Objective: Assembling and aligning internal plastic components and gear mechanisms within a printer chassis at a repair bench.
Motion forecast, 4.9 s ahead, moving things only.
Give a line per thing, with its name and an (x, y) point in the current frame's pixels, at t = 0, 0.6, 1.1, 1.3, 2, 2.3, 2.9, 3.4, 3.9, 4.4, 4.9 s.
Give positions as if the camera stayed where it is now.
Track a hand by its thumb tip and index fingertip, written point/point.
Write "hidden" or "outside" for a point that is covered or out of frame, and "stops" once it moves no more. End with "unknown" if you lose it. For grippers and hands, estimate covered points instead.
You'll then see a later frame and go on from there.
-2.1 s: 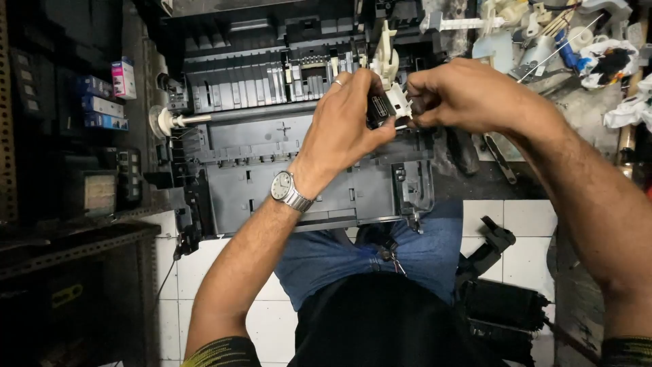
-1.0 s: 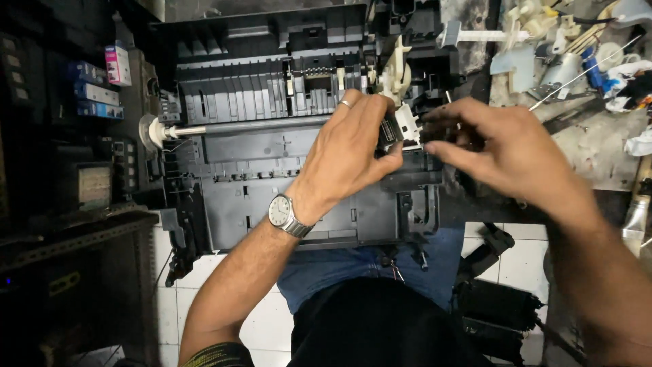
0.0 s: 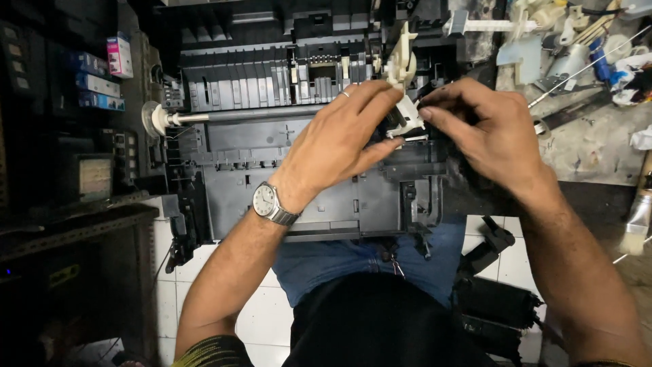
left hand: (405, 141)/(398, 91) (397, 128)/(391, 104) (394, 120)/(389, 94) (395, 118)/(388, 96) (395, 129)/(386, 113) (395, 130)/(382, 113) (398, 129)/(386, 112) (393, 132)/(383, 116) (394, 131)/(385, 114) (397, 128)/(386, 110) (398, 127)/(388, 107)
right hand: (422, 117)/(426, 102) (437, 136)/(435, 117) (429, 137)/(439, 133) (429, 142)/(435, 129) (473, 147)/(462, 134) (453, 135)/(450, 128) (440, 132)/(462, 132) (444, 135)/(456, 147) (436, 135)/(455, 139) (432, 136)/(426, 124) (436, 134)/(424, 126)

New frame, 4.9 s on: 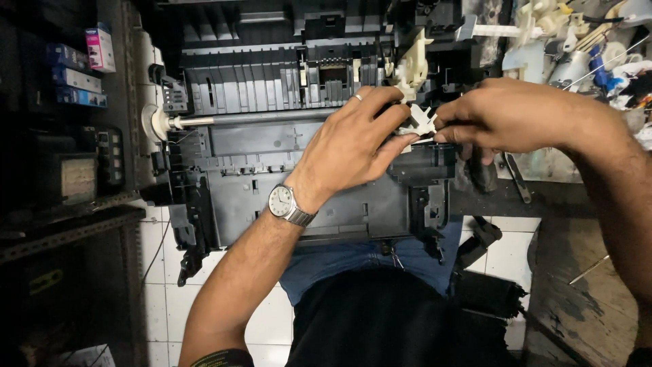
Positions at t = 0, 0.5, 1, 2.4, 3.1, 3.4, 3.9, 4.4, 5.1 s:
left hand: (414, 136)/(403, 116) (415, 138)/(403, 117) (418, 141)/(410, 117) (417, 141)/(410, 118) (417, 141)/(411, 120) (420, 142)/(410, 120) (422, 146)/(412, 130) (422, 143)/(409, 130) (417, 144)/(409, 125)
right hand: (446, 142)/(433, 132) (445, 144)/(438, 136) (450, 151)/(447, 146) (440, 149)/(446, 146) (445, 143)/(452, 148) (441, 141)/(441, 145) (440, 135)/(435, 133) (444, 141)/(446, 146) (444, 148)/(442, 152)

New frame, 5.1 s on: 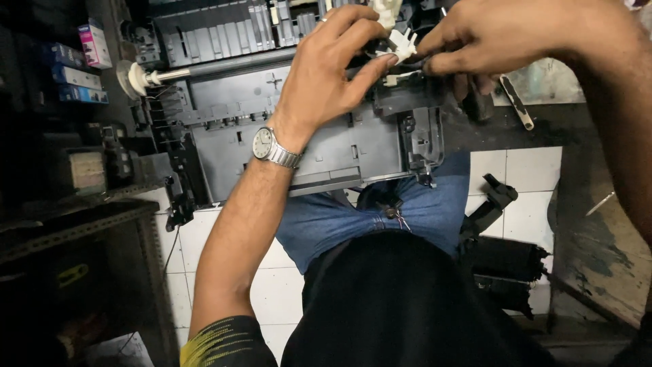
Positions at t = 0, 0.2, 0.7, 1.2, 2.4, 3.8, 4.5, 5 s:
left hand: (393, 54)/(383, 35) (391, 53)/(383, 34) (390, 53)/(381, 32) (390, 52)/(381, 31) (392, 53)/(384, 33) (399, 78)/(385, 37) (399, 72)/(390, 35) (387, 60)/(385, 34)
right hand: (430, 70)/(430, 78) (431, 76)/(418, 69) (405, 72)/(428, 73) (389, 76)/(426, 51) (440, 85)/(423, 67) (405, 44)/(409, 40) (409, 44)/(419, 42) (412, 41)/(419, 30)

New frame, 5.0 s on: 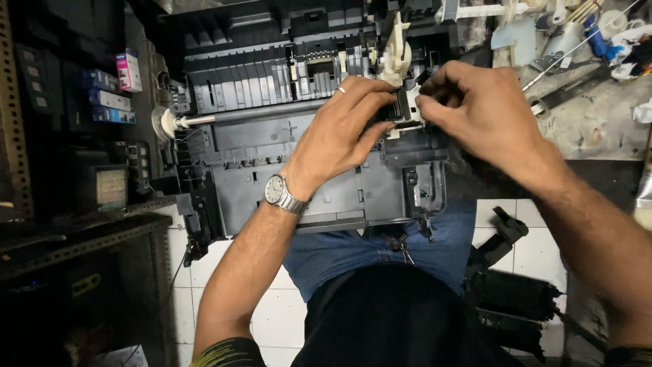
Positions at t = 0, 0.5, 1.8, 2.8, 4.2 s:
left hand: (394, 122)/(392, 100) (397, 126)/(397, 103) (397, 123)/(395, 99) (392, 136)/(381, 122) (392, 140)/(379, 150)
right hand: (418, 102)/(425, 92) (422, 111)/(424, 90) (420, 118)/(436, 75) (418, 105)/(431, 88) (417, 108)/(427, 85)

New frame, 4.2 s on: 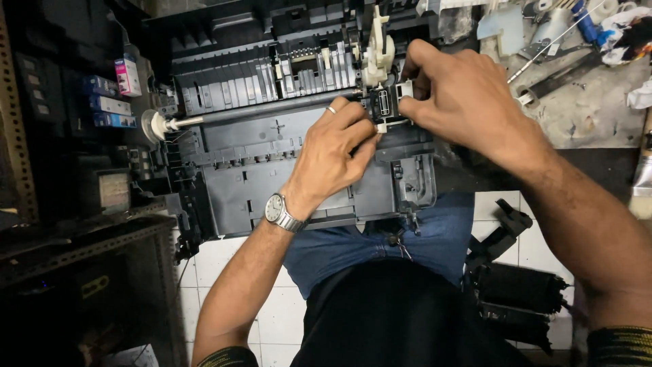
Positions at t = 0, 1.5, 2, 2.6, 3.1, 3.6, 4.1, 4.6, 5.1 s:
left hand: (377, 134)/(365, 144) (379, 135)/(363, 142) (376, 132)/(364, 134) (373, 141)/(361, 142) (376, 130)/(368, 120) (379, 132)/(378, 111) (379, 131)/(381, 108) (378, 128)/(378, 99) (383, 126)/(386, 100)
right hand: (402, 101)/(412, 77) (402, 101)/(397, 85) (400, 99)/(399, 79) (404, 100)/(403, 81) (407, 104)/(401, 82) (408, 103)/(404, 84) (413, 115)/(400, 83) (408, 114)/(423, 106) (413, 89)/(437, 87)

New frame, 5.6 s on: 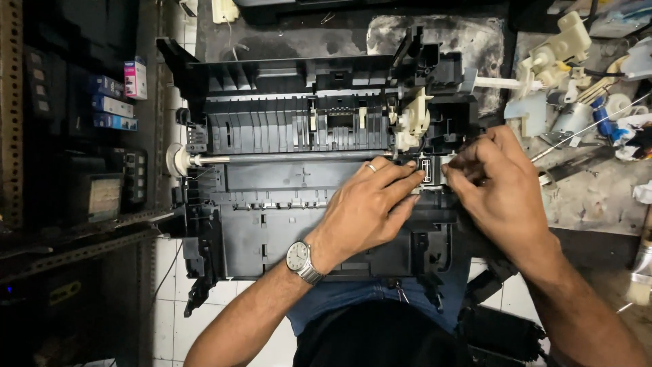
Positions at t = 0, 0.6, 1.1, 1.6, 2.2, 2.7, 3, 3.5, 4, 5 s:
white and black plastic printhead cap assembly: (433, 170) (430, 169) (433, 172) (424, 173) (418, 174) (424, 174) (434, 170) (422, 181) (430, 184) (430, 178)
left hand: (418, 198)/(423, 172) (415, 198)/(422, 171) (417, 199)/(420, 168) (412, 197)/(413, 172) (401, 192)/(405, 184) (398, 191)/(410, 171) (402, 191)/(410, 168) (413, 200)/(406, 152) (413, 200)/(417, 172) (424, 200)/(422, 182)
right hand: (450, 168)/(464, 168) (441, 150)/(455, 155) (447, 159)/(458, 166) (446, 176)/(463, 163) (434, 176)/(469, 158) (433, 176)/(468, 160) (442, 170)/(465, 161) (459, 169)/(469, 165) (549, 187)/(544, 191) (599, 177)/(616, 167)

